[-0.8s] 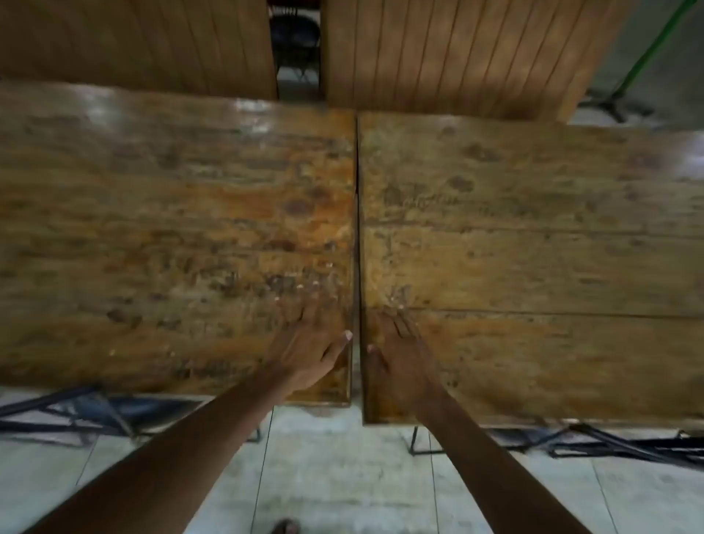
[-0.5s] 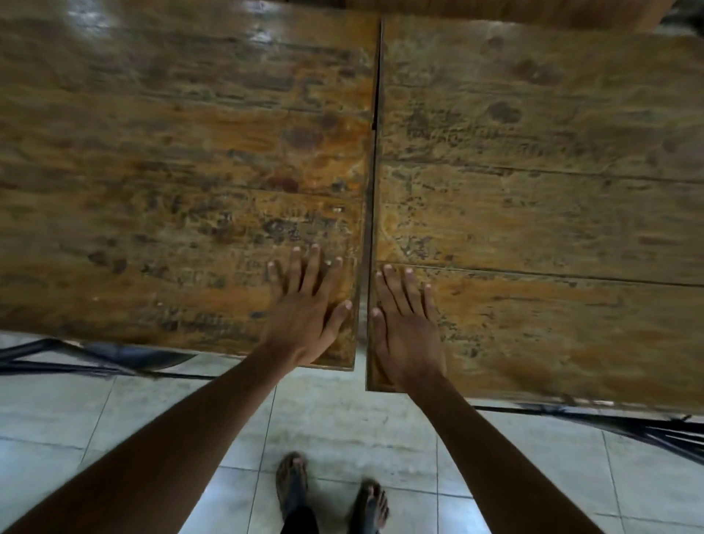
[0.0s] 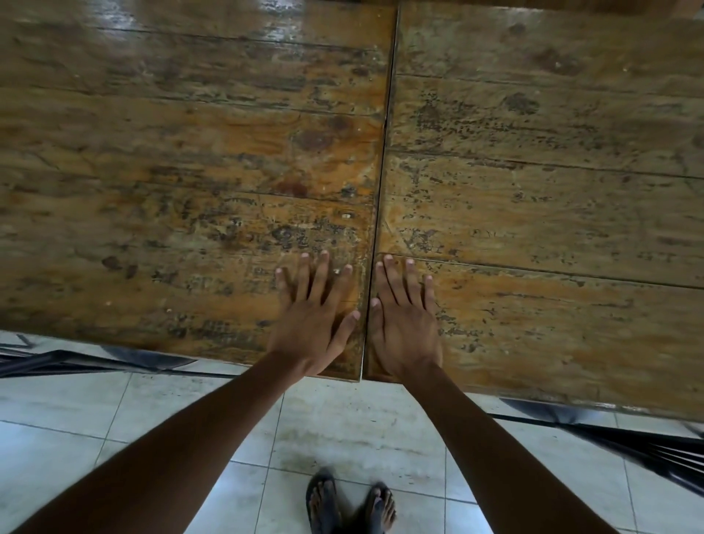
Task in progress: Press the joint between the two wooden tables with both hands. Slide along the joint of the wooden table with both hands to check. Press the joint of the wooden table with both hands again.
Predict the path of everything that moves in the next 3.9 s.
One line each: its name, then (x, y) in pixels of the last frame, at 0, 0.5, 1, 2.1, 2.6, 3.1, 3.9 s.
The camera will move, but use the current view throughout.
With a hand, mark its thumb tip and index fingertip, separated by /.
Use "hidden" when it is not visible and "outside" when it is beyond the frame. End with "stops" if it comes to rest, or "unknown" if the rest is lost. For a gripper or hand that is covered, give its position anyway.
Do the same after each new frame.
worn orange-brown wooden table: (181, 193) (33, 170) (33, 170) (33, 170) (33, 170) outside outside
olive-brown wooden plank table: (550, 209) (586, 221) (586, 221) hidden hidden hidden hidden
left hand: (355, 309)/(345, 266) (342, 317)/(338, 273) outside outside outside outside outside
right hand: (378, 300)/(386, 265) (360, 294)/(369, 263) outside outside outside outside outside

